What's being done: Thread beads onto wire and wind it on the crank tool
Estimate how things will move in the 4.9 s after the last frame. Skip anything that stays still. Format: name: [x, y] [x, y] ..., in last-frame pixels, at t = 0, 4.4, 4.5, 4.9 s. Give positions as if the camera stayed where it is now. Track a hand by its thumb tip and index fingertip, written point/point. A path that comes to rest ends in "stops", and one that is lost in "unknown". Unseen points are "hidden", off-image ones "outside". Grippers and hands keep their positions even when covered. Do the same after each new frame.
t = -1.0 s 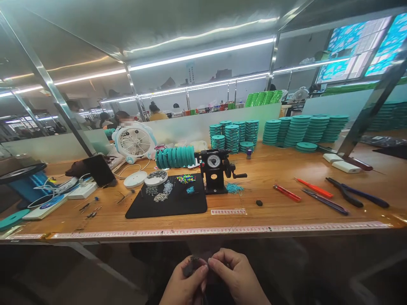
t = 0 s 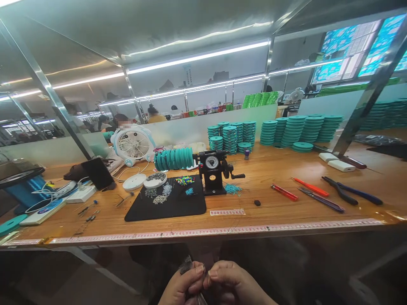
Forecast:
dark-headed threading needle: [186, 267] hidden [188, 247] [204, 261]
right hand: [211, 276]/[209, 287] [209, 270]/[206, 253] [213, 256]/[212, 261] [209, 252]/[214, 262]

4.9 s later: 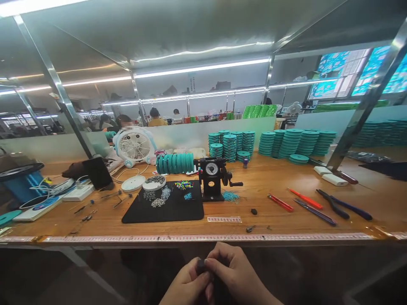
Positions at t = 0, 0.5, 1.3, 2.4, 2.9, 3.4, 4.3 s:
dark-headed threading needle: [201, 266] [192, 260] [192, 256] [194, 260] [200, 253] [202, 244] hidden
left hand: [211, 269]/[208, 281] [204, 259]/[202, 273] [202, 256]/[201, 271] [198, 256]/[199, 266] unknown
right hand: [207, 258]/[211, 268] [211, 258]/[212, 272] [211, 268]/[214, 278] [206, 259]/[208, 272] [205, 247]/[205, 257] [217, 233]/[213, 239] [220, 229]/[220, 235]

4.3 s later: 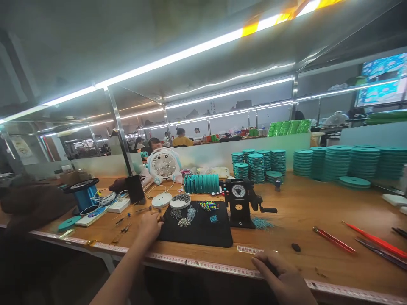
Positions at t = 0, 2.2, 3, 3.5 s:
left hand: [162, 218]/[161, 215] [235, 243]/[232, 252] [193, 201]/[190, 200] [205, 203]/[203, 206]
right hand: [253, 259]/[254, 268] [244, 256]/[242, 263] [246, 266]/[246, 270] [246, 249]/[252, 259]

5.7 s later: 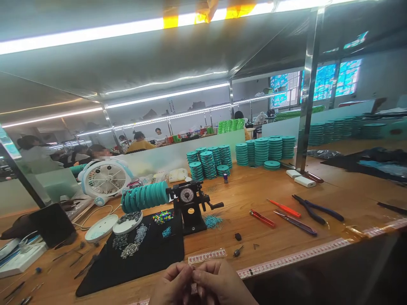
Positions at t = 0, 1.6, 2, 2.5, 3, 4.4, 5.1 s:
small metal pin tool with dark knob: [238, 252] outside outside [221, 290] [232, 258] stops
thin beading wire: [193, 271] hidden hidden hidden [186, 292] [189, 275] [189, 274]
left hand: [191, 264]/[191, 279] [157, 292]/outside [163, 300]/outside [180, 298]/outside [182, 281]/[177, 296] [171, 222]/[167, 225] [172, 223]/[168, 225]
right hand: [191, 270]/[200, 292] outside outside [226, 262]/[218, 253] [191, 289]/[191, 304] [195, 280]/[195, 285] [195, 279]/[196, 286]

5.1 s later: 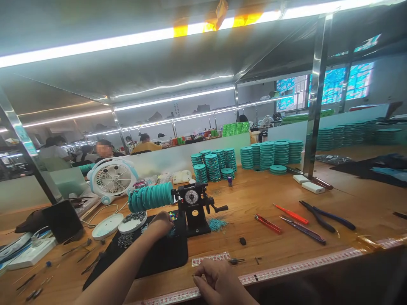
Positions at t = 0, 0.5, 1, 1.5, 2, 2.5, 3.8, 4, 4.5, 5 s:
thin beading wire: [193, 275] [193, 277] [193, 276] [197, 257] [195, 269] [200, 269] [197, 266] [197, 269] [199, 258] [199, 244]
left hand: [176, 223]/[171, 225] [177, 222]/[172, 225] [178, 218]/[174, 219] [186, 245]/[185, 252] [200, 268]/[190, 268] [204, 283]/[199, 273] [201, 269]/[195, 279] [202, 273]/[197, 281] [196, 264]/[195, 274] [194, 252]/[196, 253]
right hand: [199, 281]/[199, 288] [199, 280]/[200, 288] [199, 281]/[198, 287] [202, 258]/[205, 269] [195, 269]/[197, 279] [201, 263]/[201, 273] [198, 259]/[199, 270] [196, 265]/[196, 275] [203, 247]/[205, 260] [205, 237]/[203, 248]

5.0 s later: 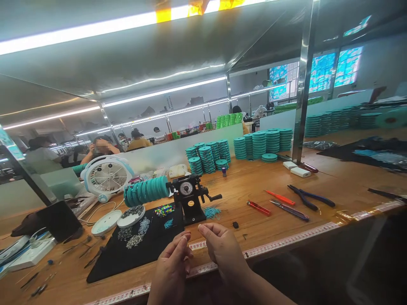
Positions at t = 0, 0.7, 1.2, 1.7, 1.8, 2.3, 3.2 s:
thin beading wire: [193, 231] [194, 240] [193, 242] [193, 242] [193, 243] [193, 244] [194, 246]
left hand: [188, 238]/[191, 239] [193, 233]/[195, 244] [192, 232]/[185, 265] [190, 232]/[185, 264] [189, 232]/[184, 264] [191, 235]/[185, 267] [193, 243]/[195, 247]
right hand: [199, 225]/[198, 234] [195, 239]/[200, 248] [193, 243]/[198, 254] [193, 241]/[199, 254] [194, 242]/[199, 253] [194, 240]/[199, 252] [196, 246]/[198, 256]

